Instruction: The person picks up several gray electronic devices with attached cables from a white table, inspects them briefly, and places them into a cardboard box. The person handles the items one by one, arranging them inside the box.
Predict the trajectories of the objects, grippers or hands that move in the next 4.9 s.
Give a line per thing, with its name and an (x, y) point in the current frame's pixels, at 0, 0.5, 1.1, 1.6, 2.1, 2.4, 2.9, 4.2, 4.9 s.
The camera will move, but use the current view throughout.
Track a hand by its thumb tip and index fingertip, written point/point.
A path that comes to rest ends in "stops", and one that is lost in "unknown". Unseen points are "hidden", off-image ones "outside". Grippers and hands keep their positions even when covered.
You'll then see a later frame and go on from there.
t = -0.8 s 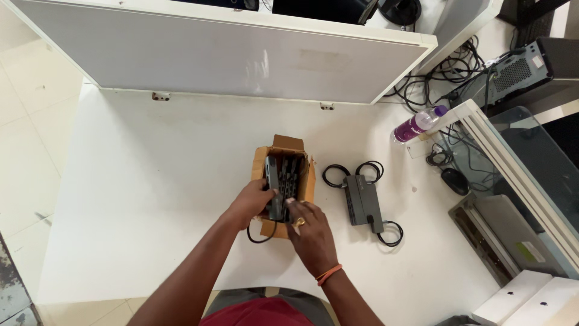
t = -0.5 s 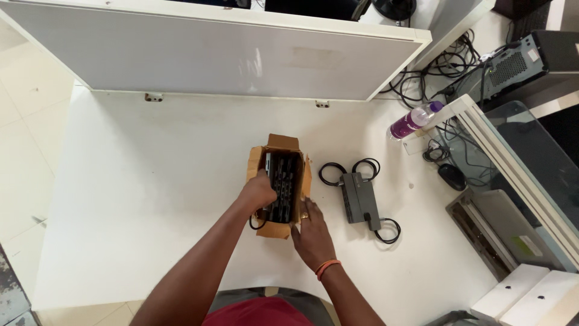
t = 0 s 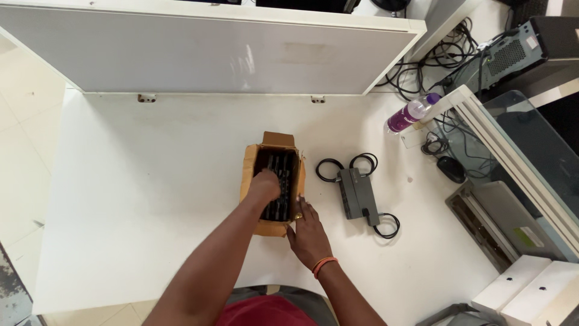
left hand: (274, 187)/(262, 174) (273, 186)/(256, 169) (272, 189)/(268, 185) (271, 192)/(270, 192) (272, 190)/(270, 194) (273, 195)/(271, 196) (272, 190)/(270, 178) (249, 190)/(252, 182) (243, 185)/(246, 179)
right hand: (287, 227)/(299, 200) (287, 227)/(299, 198) (288, 226)/(299, 197) (289, 228)/(299, 197) (291, 230)/(300, 198) (290, 230)/(299, 198) (301, 233)/(313, 202) (348, 212)/(369, 204) (385, 216)/(379, 208)

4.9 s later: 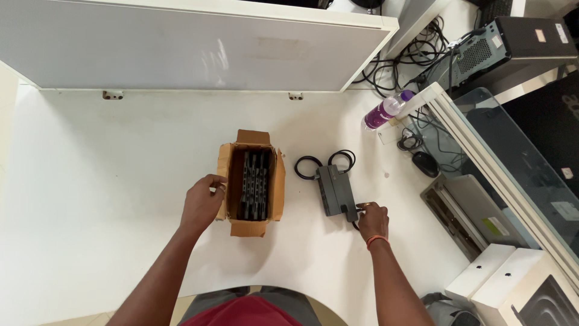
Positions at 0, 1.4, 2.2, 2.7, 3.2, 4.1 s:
gray USB hub with black cable: (346, 197) (361, 204) (235, 223) (237, 201) (222, 180) (231, 195)
left hand: (221, 187)/(224, 180) (223, 187)/(226, 181) (245, 215)/(243, 216) (238, 197)/(245, 196) (231, 189)/(232, 180) (232, 203)/(236, 182)
right hand: (363, 214)/(358, 206) (360, 225)/(370, 220) (278, 228)/(273, 211) (276, 220)/(273, 199) (272, 226)/(271, 206) (281, 205)/(302, 182)

